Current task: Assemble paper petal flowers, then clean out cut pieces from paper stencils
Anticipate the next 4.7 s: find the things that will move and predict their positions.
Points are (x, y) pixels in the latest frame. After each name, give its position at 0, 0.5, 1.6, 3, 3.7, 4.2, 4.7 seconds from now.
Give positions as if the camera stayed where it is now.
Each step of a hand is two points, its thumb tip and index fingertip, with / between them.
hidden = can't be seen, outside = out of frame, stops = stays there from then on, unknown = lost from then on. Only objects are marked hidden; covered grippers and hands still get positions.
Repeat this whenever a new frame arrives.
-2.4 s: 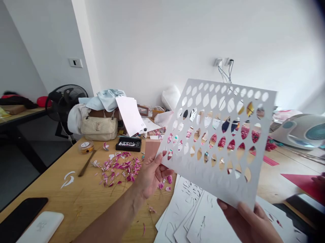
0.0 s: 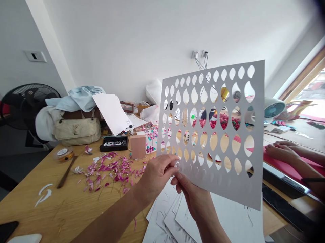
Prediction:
white stencil sheet with leaf-shaped holes: (208, 128) (204, 130) (189, 123) (189, 125) (214, 120) (202, 121) (191, 122)
small white paper petal cutouts: hidden hidden hidden hidden (149, 164) (94, 215) (95, 224)
left hand: (173, 168)/(180, 165) (174, 168)/(176, 172) (176, 170)/(182, 169) (176, 169)/(179, 174) (150, 164)/(151, 166) (99, 209)/(101, 214) (95, 210)/(95, 214)
right hand: (179, 172)/(177, 171) (178, 173)/(175, 171) (181, 173)/(179, 174) (183, 173)/(177, 173) (192, 172)/(190, 172) unknown

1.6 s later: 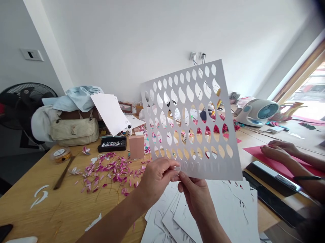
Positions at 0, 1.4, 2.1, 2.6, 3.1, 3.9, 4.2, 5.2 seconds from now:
white stencil sheet with leaf-shaped holes: (187, 123) (187, 124) (211, 120) (200, 121) (189, 122) (192, 128) (186, 131) (182, 128)
small white paper petal cutouts: hidden hidden (148, 163) (93, 215) (94, 224) hidden hidden hidden
left hand: (174, 169)/(180, 168) (174, 168)/(177, 173) (149, 163)/(150, 165) (98, 209)/(100, 214) (93, 211)/(93, 214) (176, 166)/(181, 165) (176, 168)/(179, 170) (174, 167)/(180, 163)
right hand: (179, 172)/(177, 173) (181, 173)/(175, 172) (190, 171)/(188, 171) unknown

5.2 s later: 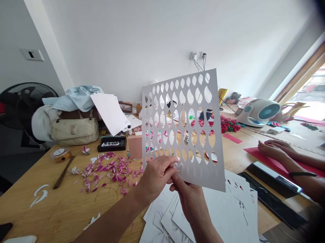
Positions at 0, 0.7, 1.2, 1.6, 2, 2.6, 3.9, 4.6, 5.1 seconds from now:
white stencil sheet with leaf-shaped holes: (181, 128) (182, 129) (176, 121) (175, 129) (173, 122) (172, 128) (165, 133) (164, 134) (166, 138)
left hand: (173, 168)/(179, 164) (173, 169)/(178, 172) (167, 165)/(171, 170) (174, 169)/(182, 163) (174, 171)/(179, 175) (173, 169)/(177, 175) (175, 173)/(184, 167) (174, 171)/(180, 176) (174, 172)/(178, 178)
right hand: (174, 173)/(171, 169) (175, 173)/(171, 172) (176, 175)/(172, 174) (176, 174)/(172, 174) (176, 176)/(173, 176) (179, 176)/(176, 182) (178, 177)/(176, 179) (178, 177)/(175, 179) (181, 177)/(174, 181)

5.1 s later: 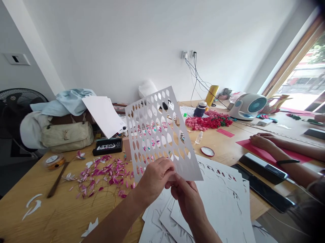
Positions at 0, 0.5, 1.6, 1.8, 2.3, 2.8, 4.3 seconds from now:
white stencil sheet with leaf-shaped holes: (159, 137) (161, 136) (157, 134) (159, 132) (153, 141) (148, 137) (143, 140)
left hand: (169, 170)/(173, 175) (168, 164)/(171, 167) (169, 170)/(176, 166) (169, 171)/(173, 172) (169, 171)/(172, 176) (172, 172)/(178, 167) (175, 172)/(180, 166)
right hand: (176, 173)/(170, 179) (177, 175)/(178, 190) (174, 174)/(172, 178) (174, 175)/(171, 176) (176, 173)/(170, 177) (178, 173)/(178, 170) (180, 173)/(180, 169)

